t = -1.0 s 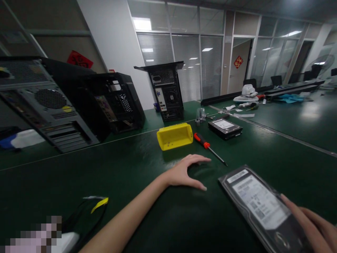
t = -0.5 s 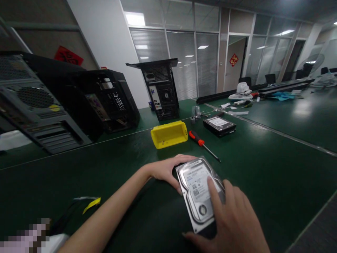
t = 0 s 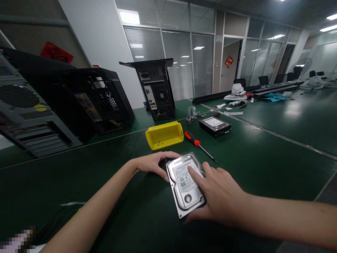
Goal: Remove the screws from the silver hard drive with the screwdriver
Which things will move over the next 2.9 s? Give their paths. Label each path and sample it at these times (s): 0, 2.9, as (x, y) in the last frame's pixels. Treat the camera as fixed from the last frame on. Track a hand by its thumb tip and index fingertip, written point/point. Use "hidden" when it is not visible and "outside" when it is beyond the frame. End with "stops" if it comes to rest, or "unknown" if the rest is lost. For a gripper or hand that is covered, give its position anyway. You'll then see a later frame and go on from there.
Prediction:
silver hard drive: (186, 182) (181, 166)
left hand: (168, 181)/(184, 158) (156, 146)/(151, 142)
right hand: (185, 223)/(190, 167) (182, 135)/(183, 130)

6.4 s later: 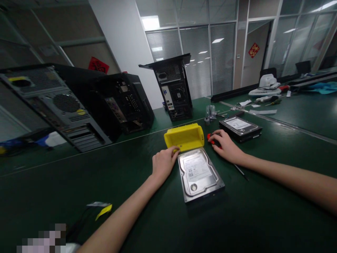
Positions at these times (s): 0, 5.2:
left hand: (179, 152)/(178, 149) (175, 161)/(177, 153)

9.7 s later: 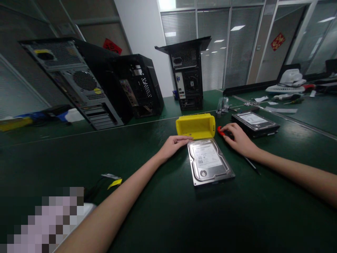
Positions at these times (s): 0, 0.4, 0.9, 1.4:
red and black screwdriver: (236, 148) (236, 148) (236, 148) (232, 126)

